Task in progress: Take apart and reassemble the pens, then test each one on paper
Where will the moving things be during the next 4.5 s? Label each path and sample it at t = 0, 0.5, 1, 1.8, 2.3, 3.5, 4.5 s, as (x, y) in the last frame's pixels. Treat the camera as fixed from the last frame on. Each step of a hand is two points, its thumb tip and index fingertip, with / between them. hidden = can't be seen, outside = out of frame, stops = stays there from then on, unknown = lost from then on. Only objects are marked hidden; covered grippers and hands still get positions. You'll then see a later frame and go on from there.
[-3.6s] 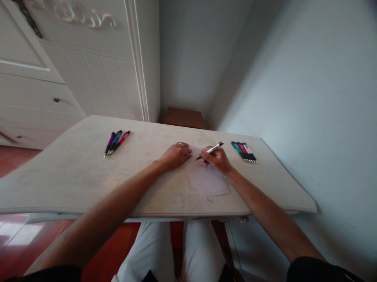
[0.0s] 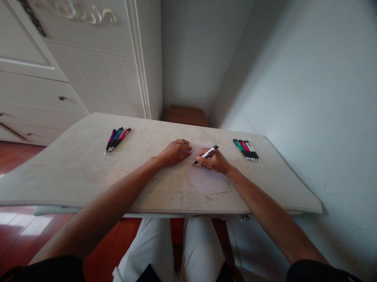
white pen with black grip: (206, 155) (203, 158) (209, 149) (207, 152) (207, 152) (211, 146) (211, 147)
right hand: (196, 159)/(200, 163) (195, 161)/(195, 163) (201, 150)/(205, 158) (198, 154)/(202, 161) (198, 155)/(201, 160) (212, 138)/(203, 150) (210, 139)/(207, 130)

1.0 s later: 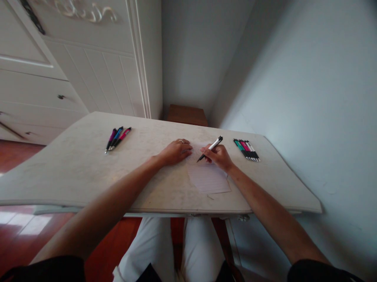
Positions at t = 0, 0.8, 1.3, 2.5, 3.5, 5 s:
white pen with black grip: (210, 149) (208, 152) (208, 152) (212, 145) (213, 146) (246, 133)
right hand: (202, 150)/(206, 157) (199, 153)/(203, 160) (199, 154)/(202, 160) (213, 138)/(204, 150) (211, 139)/(207, 130) (239, 128)/(237, 129)

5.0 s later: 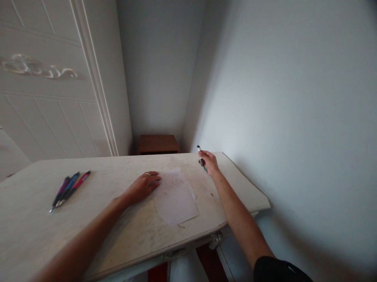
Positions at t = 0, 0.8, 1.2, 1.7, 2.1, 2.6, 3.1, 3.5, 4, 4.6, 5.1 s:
white pen with black grip: (201, 157) (218, 164) (218, 166) stops
pink pen (pink barrel): (81, 181) (81, 181) (81, 181) (81, 181) (81, 181) (81, 181) (81, 181) (81, 181) (90, 179) (105, 165) (163, 173)
left hand: (160, 183)/(162, 180) (160, 183)/(161, 180) (160, 184)/(160, 180) (160, 184)/(161, 180) (159, 183)/(161, 176) (159, 184)/(163, 180) (119, 170)/(121, 168) (83, 187)/(81, 188) (84, 184)/(86, 184) (105, 168)/(96, 165) (164, 173)/(160, 170)
right hand: (199, 153)/(199, 154) (217, 163)/(217, 161) (216, 162)/(216, 162) (219, 162)/(216, 162) (220, 163)/(218, 163) (218, 165)/(218, 166) unknown

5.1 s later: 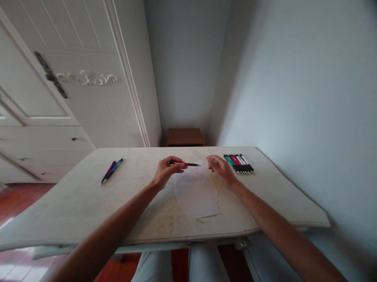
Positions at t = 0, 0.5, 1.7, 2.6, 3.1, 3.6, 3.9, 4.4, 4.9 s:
left hand: (183, 164)/(180, 162) (185, 167)/(183, 164) (182, 164)/(182, 168) (178, 158)/(177, 165) (181, 161)/(178, 159) (177, 158)/(174, 170) (180, 161)/(178, 165) (177, 158)/(174, 170) (184, 165)/(181, 165)
right hand: (209, 160)/(206, 160) (197, 155)/(199, 167) (204, 155)/(208, 165) (202, 158)/(200, 163) (202, 159)/(201, 161) (201, 162)/(199, 161) (202, 158)/(202, 164) (201, 160)/(200, 161) (204, 156)/(204, 163)

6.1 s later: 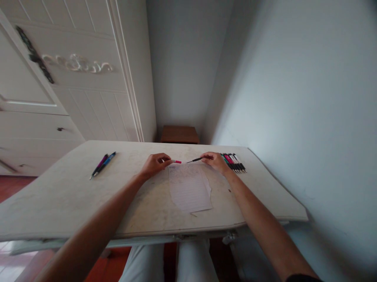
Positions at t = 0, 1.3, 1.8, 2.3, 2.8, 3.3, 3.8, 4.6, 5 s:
pink pen (pink barrel): (176, 162) (176, 171) stops
black pen grip section: (198, 159) (198, 159) (192, 160) (196, 160) (189, 160) (186, 164) (186, 165) (185, 164) (176, 159)
thin ink refill: (188, 162) (188, 163) (181, 163) (179, 164) stops
left hand: (173, 161)/(171, 162) (176, 166)/(176, 163) (176, 165)/(177, 166) (173, 165)/(174, 166) (183, 169)/(184, 160) (184, 168)/(184, 166) (182, 165)/(177, 173) (181, 165)/(178, 171) (175, 161)/(175, 161)
right hand: (201, 160)/(200, 158) (202, 160)/(199, 157) (197, 161)/(195, 157) (201, 159)/(198, 157) (195, 160)/(192, 159) (192, 159)/(192, 168) (190, 166)/(189, 166) (190, 165)/(190, 164) (197, 160)/(195, 161)

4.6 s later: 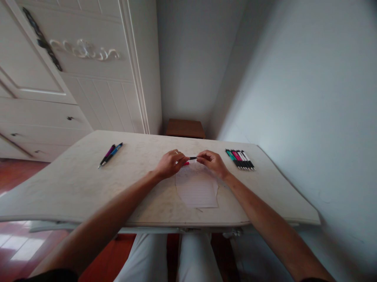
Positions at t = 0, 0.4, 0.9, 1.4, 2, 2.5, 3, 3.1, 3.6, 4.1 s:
black pen grip section: (192, 158) (182, 153) (180, 156) stops
left hand: (188, 159)/(185, 165) (181, 155)/(181, 154) (177, 156)/(177, 155) (182, 158)/(183, 159) (184, 167)/(184, 160) (181, 154)/(181, 152) (178, 152)/(178, 154) (182, 157)/(180, 157) (183, 161)/(182, 162) (184, 163)/(183, 163)
right hand: (197, 159)/(197, 159) (204, 155)/(202, 155) (204, 158)/(199, 158) (196, 162)/(193, 155) (193, 162)/(193, 160) (214, 146)/(209, 151) (214, 146)/(210, 155) (212, 147)/(209, 155) (198, 161)/(195, 159) (197, 161)/(194, 160)

